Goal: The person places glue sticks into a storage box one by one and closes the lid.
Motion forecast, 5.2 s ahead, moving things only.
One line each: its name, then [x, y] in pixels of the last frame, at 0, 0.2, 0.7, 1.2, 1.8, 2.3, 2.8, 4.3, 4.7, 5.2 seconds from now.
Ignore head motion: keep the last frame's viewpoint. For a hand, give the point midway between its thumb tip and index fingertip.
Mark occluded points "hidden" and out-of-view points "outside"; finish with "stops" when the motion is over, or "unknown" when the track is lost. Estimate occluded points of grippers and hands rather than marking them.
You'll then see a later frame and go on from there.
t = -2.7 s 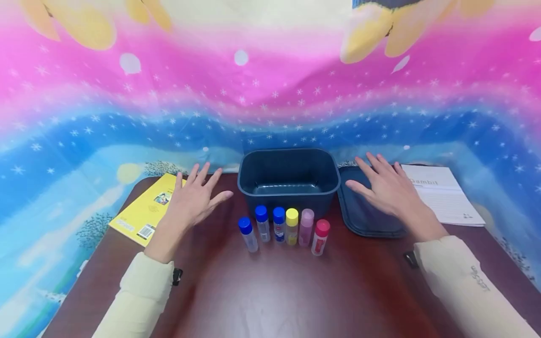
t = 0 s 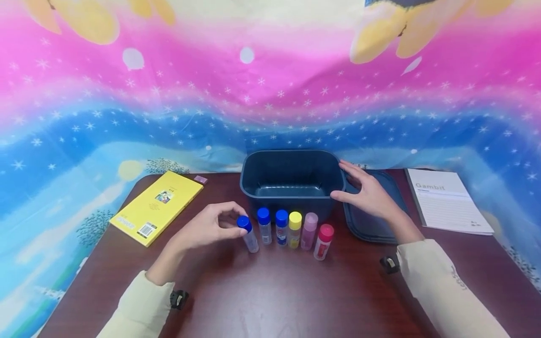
blue-capped glue stick: [248, 234] [244, 229] [234, 208] [229, 192] [244, 174] [258, 169] [266, 168] [279, 170] [280, 175] [280, 176]
left hand: [249, 226] [244, 220] [229, 199] [211, 182] [229, 168] [249, 157] [265, 156] [284, 157] [285, 162] [284, 163]

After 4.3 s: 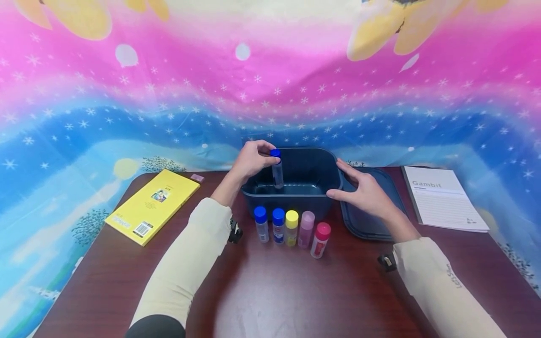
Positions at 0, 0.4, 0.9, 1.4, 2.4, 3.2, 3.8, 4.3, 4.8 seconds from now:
blue-capped glue stick: [262, 224] [262, 224] [262, 224] [262, 224] [262, 224] [262, 224] [261, 224] [257, 220] [249, 195]
left hand: [281, 155] [282, 160] [281, 162] [276, 153] [264, 175] [261, 206] [265, 216] [260, 210] [240, 179]

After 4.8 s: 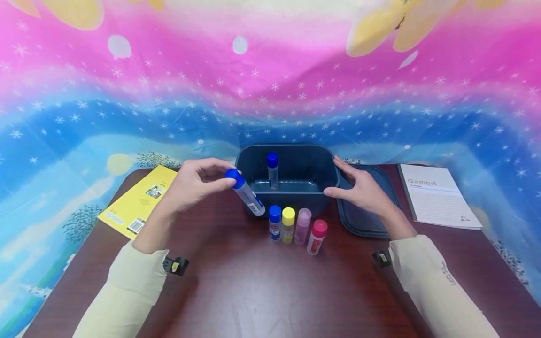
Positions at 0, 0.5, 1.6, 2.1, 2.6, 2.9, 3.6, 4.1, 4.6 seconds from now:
blue-capped glue stick: [246, 192] [241, 174] [259, 169] [265, 174] [273, 178] stops
left hand: [237, 177] [224, 157] [256, 155] [267, 162] [277, 169] [278, 172] [279, 170] [272, 170] [264, 180]

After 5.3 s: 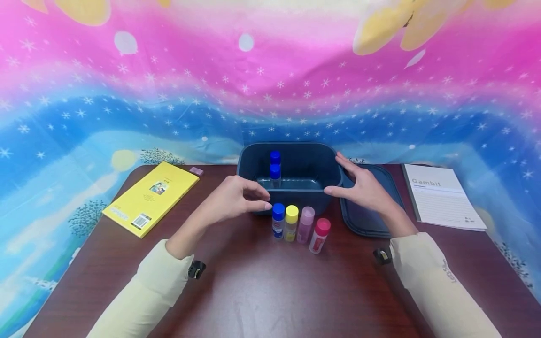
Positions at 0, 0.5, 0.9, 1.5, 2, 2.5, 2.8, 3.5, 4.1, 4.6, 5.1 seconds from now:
blue-capped glue stick with blue label: [278, 221] [278, 221] [275, 220] [268, 201] [266, 191] [265, 175] [267, 169] [264, 170] [270, 181] stops
left hand: [273, 203] [284, 211] [281, 212] [269, 190] [261, 173] [252, 157] [254, 154] [267, 160] [275, 178] stops

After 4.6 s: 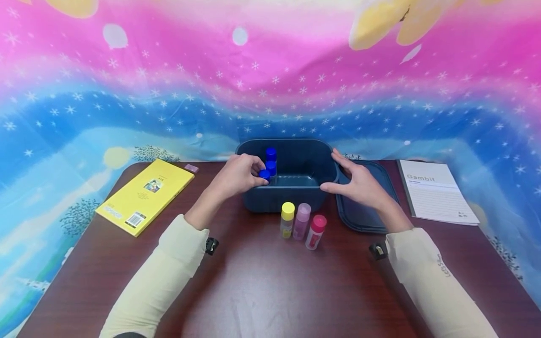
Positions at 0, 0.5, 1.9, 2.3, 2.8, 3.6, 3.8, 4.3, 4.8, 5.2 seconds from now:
yellow-capped glue stick: [287, 220] [287, 220] [287, 220] [287, 220] [286, 220] [274, 195] [271, 184] [275, 160] [288, 154] [293, 152]
left hand: [269, 178] [269, 176] [290, 207] [296, 211] [294, 212] [272, 174] [266, 161] [262, 141] [282, 137] [292, 135]

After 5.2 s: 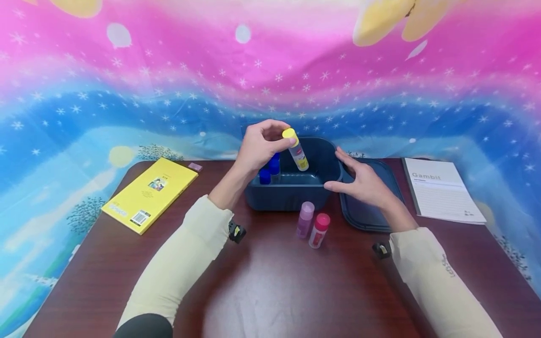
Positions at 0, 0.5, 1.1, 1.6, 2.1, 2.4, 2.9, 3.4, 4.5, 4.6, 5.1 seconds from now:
yellow-capped glue stick: [296, 150] [302, 150] [304, 162] [303, 164] stops
left hand: [295, 133] [308, 134] [311, 147] [310, 150] [308, 152] [307, 151] [306, 148] [301, 143] [255, 140] [251, 141] [243, 146]

